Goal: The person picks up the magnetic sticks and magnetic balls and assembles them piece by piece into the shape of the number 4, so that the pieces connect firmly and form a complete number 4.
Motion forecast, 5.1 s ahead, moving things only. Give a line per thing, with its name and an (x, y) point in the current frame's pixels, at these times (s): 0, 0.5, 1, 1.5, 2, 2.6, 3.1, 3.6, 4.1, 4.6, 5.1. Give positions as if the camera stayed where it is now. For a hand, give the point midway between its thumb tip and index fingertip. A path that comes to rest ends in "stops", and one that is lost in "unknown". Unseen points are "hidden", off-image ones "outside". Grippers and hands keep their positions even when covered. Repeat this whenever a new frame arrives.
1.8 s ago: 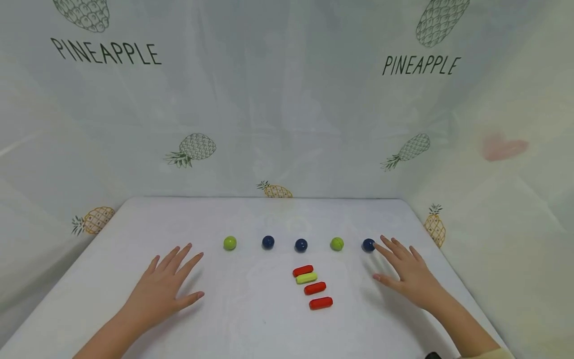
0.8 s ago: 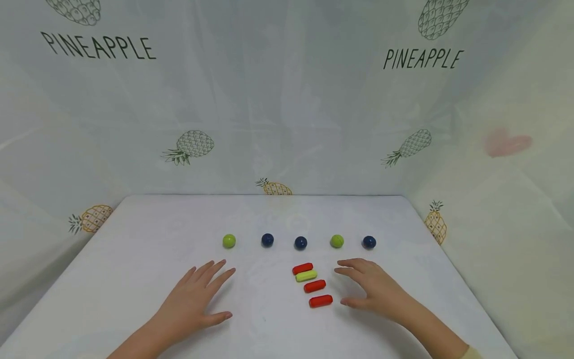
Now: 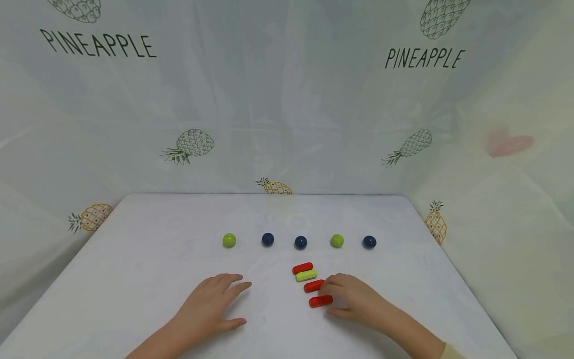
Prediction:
red magnetic stick: (321, 300) (320, 301) (321, 302) (307, 295) (289, 283) (269, 275) (253, 271) (242, 269) (235, 263) (229, 264) (230, 265)
left hand: (246, 308) (245, 314) (244, 315) (247, 306) (245, 290) (232, 260) (227, 247) (224, 240) (221, 235) (221, 237) (225, 241)
right hand: (326, 311) (322, 311) (319, 314) (305, 306) (287, 290) (263, 276) (248, 271) (237, 268) (230, 262) stops

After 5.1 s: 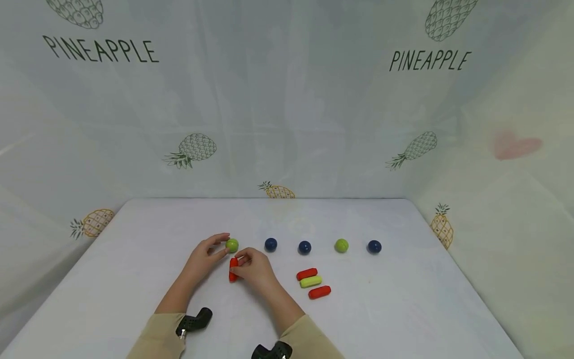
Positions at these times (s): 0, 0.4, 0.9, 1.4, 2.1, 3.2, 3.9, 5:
right hand: (232, 268) (231, 269) (232, 269) (233, 269) (233, 268) (237, 264) (256, 244) (261, 246)

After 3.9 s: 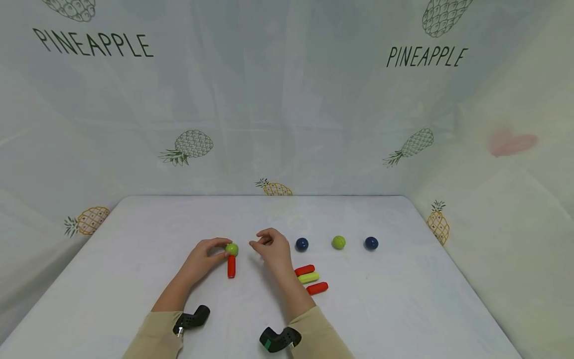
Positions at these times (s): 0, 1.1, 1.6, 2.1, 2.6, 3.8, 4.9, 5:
dark blue magnetic ball: hidden (268, 242) (268, 243) (268, 244) (259, 245) (245, 260) (241, 266) (241, 266)
right hand: (253, 242) (259, 244) (261, 248) (262, 247) (253, 247) (238, 266) (235, 270) (235, 271)

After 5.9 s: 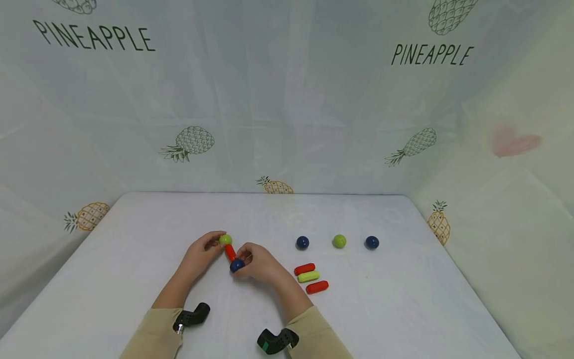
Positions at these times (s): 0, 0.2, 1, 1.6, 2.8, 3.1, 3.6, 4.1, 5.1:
red magnetic stick: (231, 253) (230, 254) (238, 249) (239, 245) stops
green magnetic ball: (225, 240) (226, 241) (239, 236) (241, 232) stops
left hand: (223, 242) (224, 242) (231, 245) (233, 249) (239, 260) stops
right hand: (234, 271) (232, 273) (234, 269) (240, 263) (268, 242) (279, 252) (298, 260) (304, 264) (309, 270)

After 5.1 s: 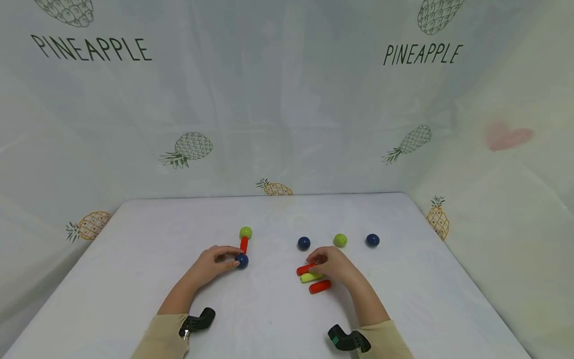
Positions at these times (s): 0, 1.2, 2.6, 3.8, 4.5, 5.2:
red magnetic stick: (307, 269) (303, 267) (277, 256) (262, 257) (257, 258) (253, 259)
right hand: (311, 270) (307, 269) (279, 259) (262, 260) (259, 262) (254, 262)

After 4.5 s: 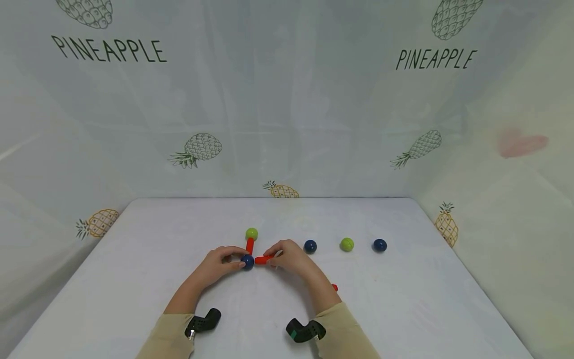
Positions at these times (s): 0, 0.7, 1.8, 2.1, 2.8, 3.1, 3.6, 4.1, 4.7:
right hand: (266, 264) (261, 264) (258, 269) (259, 267) (278, 249) (287, 243) (300, 238) (307, 239) (308, 248)

